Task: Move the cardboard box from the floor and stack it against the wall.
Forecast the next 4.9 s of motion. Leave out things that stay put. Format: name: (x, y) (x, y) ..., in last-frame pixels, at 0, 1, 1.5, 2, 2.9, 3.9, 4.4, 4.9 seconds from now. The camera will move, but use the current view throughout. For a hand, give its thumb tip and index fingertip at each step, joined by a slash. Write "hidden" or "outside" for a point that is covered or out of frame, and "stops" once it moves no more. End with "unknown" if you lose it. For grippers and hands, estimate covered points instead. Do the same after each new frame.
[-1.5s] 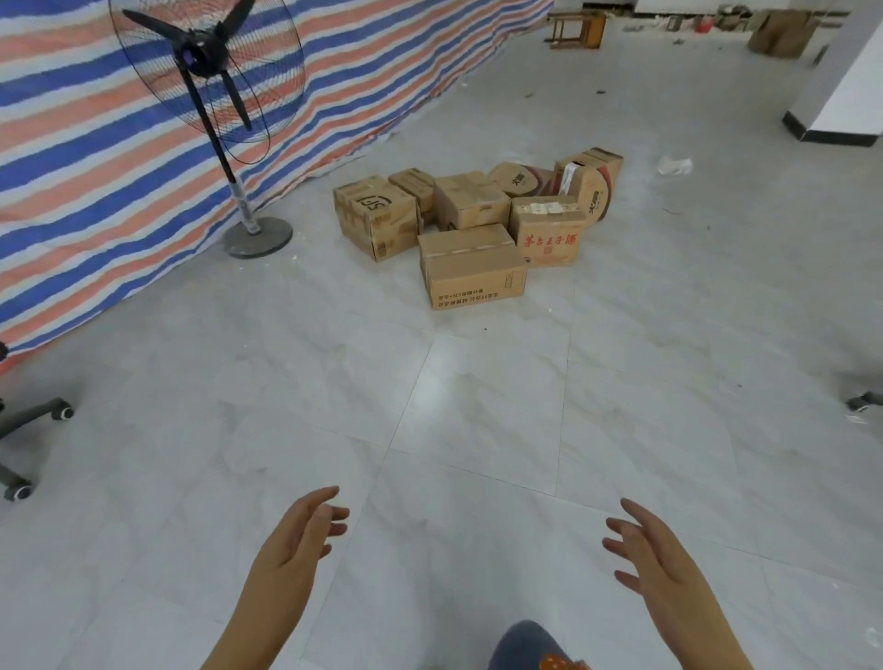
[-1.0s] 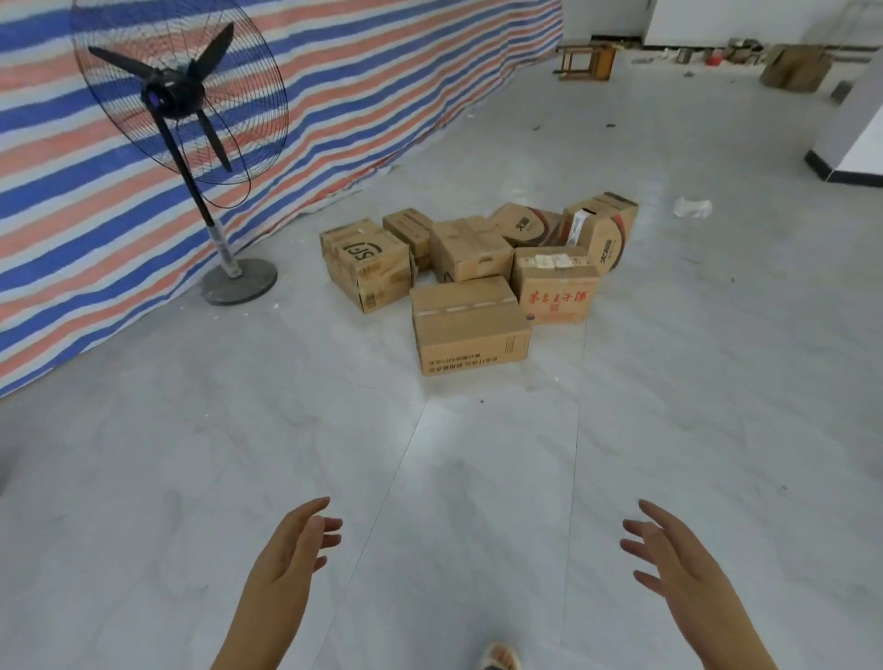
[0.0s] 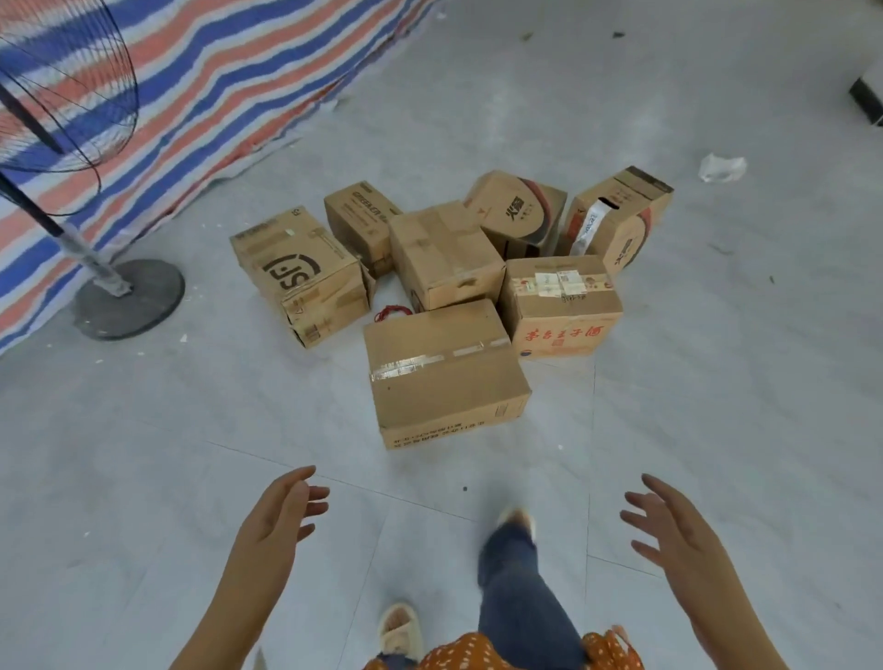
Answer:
wide taped cardboard box with black Chinese text: (446, 373) (446, 373) (442, 364) (438, 349) (376, 426) hidden hidden hidden
left hand: (298, 481)/(322, 468) (393, 387)/(388, 393) (372, 385)/(379, 395) (338, 359)/(347, 368) outside unknown
right hand: (648, 492)/(635, 471) (517, 363)/(521, 370) (521, 356)/(527, 365) (532, 297)/(539, 307) (426, 235)/(440, 257) outside unknown

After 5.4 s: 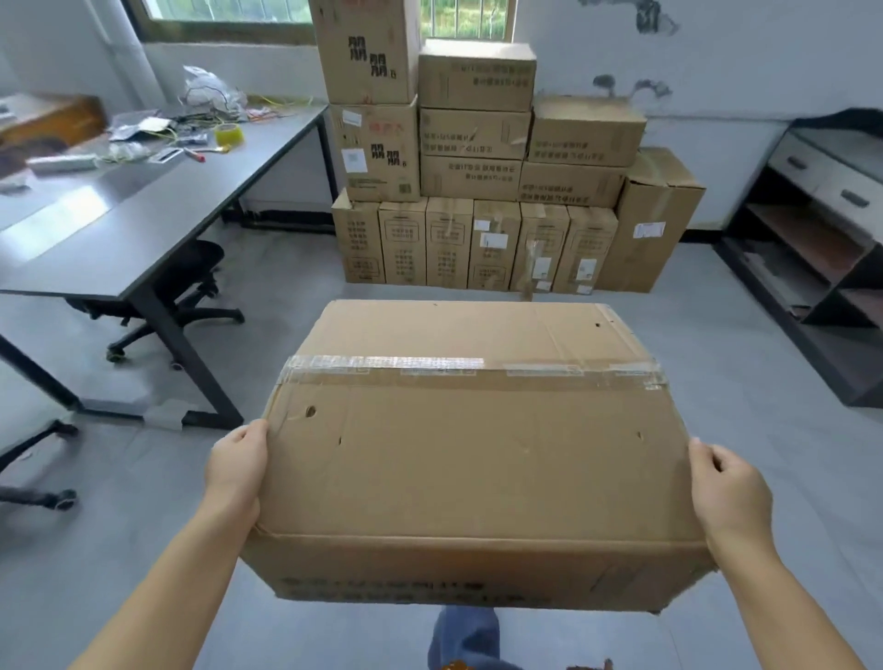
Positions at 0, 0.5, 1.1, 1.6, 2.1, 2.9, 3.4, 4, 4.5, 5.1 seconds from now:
wide taped cardboard box with black Chinese text: (476, 453) (447, 291) (501, 210) (582, 161) (625, 78) (602, 45) (594, 74) stops
left hand: (262, 422)/(267, 433) (300, 276)/(304, 285) (406, 170)/(413, 177) (496, 136)/(499, 140) (542, 72)/(544, 75) (537, 39)/(541, 41) (537, 46)/(532, 56) (549, 52)/(545, 49) (552, 83)/(551, 83) (591, 115)/(596, 110)
right hand: (701, 442)/(713, 482) (583, 252)/(588, 266) (604, 201)/(603, 206) (679, 137)/(678, 143) (710, 48)/(710, 68) (670, 28)/(671, 34) (660, 58)/(657, 65) (646, 58)/(651, 53) (636, 77)/(639, 89) (657, 111)/(660, 125)

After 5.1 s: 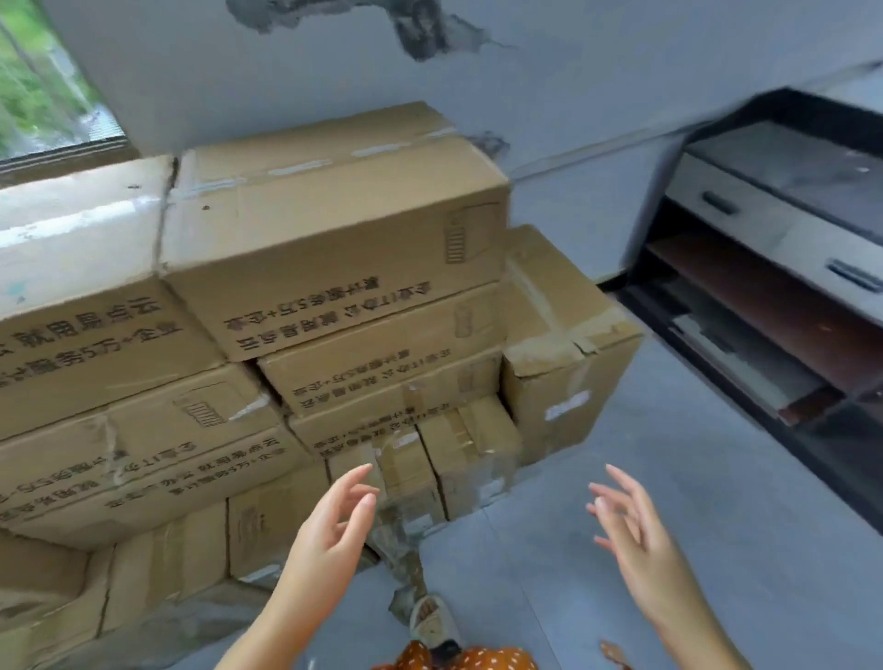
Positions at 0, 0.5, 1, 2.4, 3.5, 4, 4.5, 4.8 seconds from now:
left hand: (371, 493)/(379, 465) outside outside unknown

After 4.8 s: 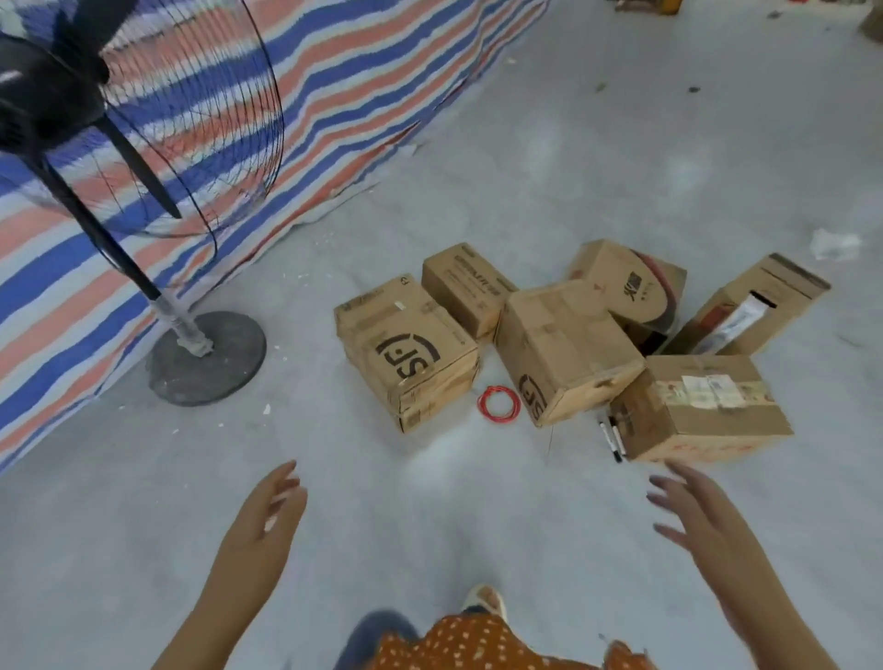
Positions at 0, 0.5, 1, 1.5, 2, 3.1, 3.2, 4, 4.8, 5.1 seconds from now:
worn SF Express cardboard box: (407, 351) (407, 351) (407, 351) (410, 351) (397, 333) (339, 446) (345, 491) outside hidden hidden
left hand: (300, 480)/(305, 458) (359, 283)/(352, 286) (394, 322)/(387, 330) (391, 377)/(391, 390) (360, 352)/(358, 358) (443, 524)/(429, 532) (463, 585)/(448, 590) outside unknown
right hand: (667, 475)/(660, 454) (553, 263)/(549, 254) (489, 280)/(485, 284) (459, 335)/(458, 341) (441, 295)/(436, 304) (368, 317)/(370, 336) (364, 357)/(364, 376) outside unknown

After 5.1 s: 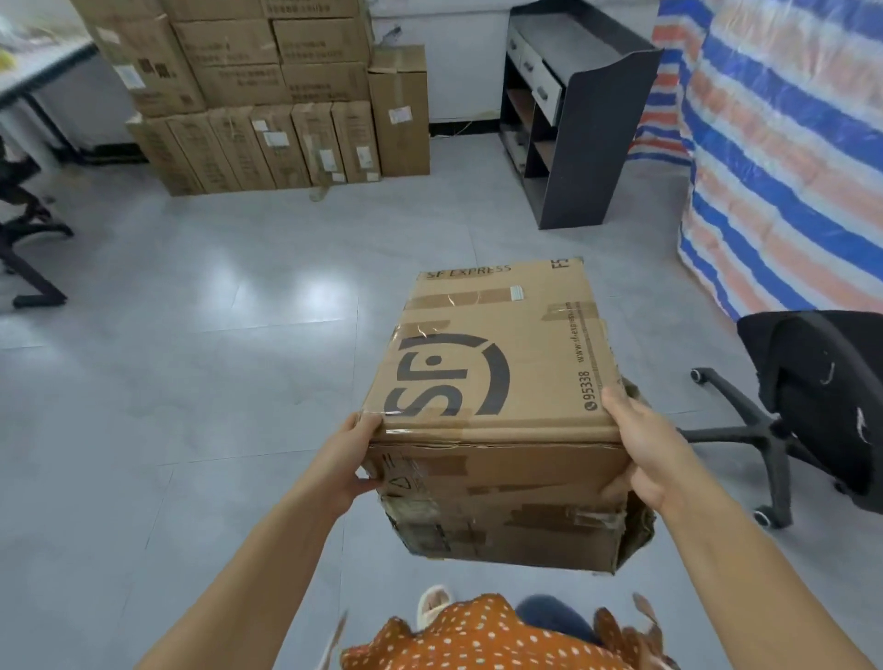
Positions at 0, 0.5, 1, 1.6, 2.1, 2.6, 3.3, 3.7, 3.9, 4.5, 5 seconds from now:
worn SF Express cardboard box: (504, 412) (487, 268) (502, 164) (471, 86) (454, 54) (439, 17) outside outside outside outside outside
left hand: (379, 420)/(391, 420) (399, 264)/(405, 267) (436, 170)/(443, 169) (419, 86)/(423, 86) (410, 50)/(415, 49) (402, 16)/(405, 16) outside outside outside outside outside
right hand: (606, 388)/(588, 397) (553, 227)/(542, 243) (557, 129)/(545, 143) (512, 56)/(507, 69) (484, 23)/(481, 36) outside/(462, 1) outside outside outside outside outside

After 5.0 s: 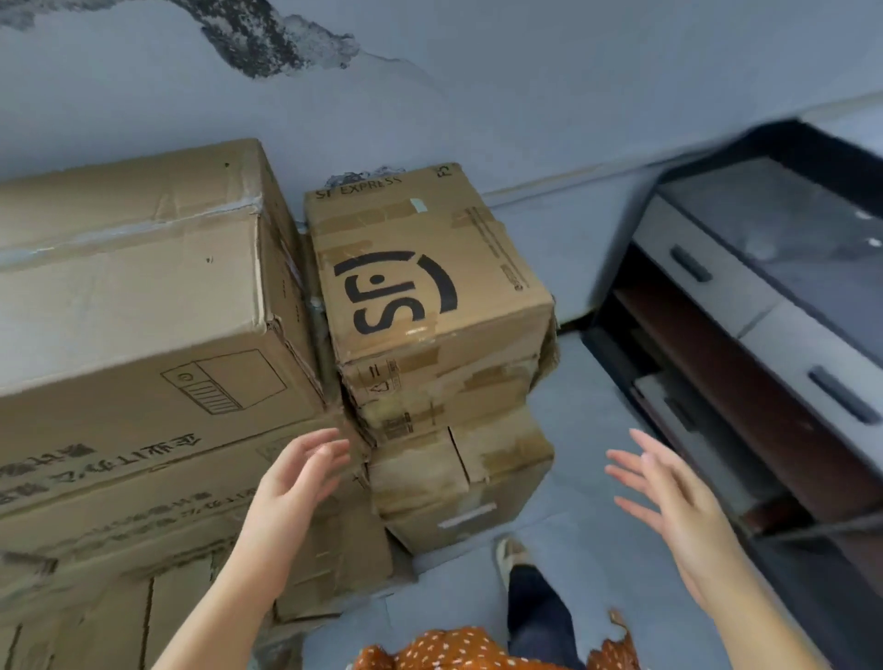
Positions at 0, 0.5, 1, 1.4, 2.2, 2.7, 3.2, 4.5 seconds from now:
left hand: (326, 449)/(346, 432) (446, 643)/(474, 631) unknown
right hand: (664, 469)/(630, 425) outside unknown

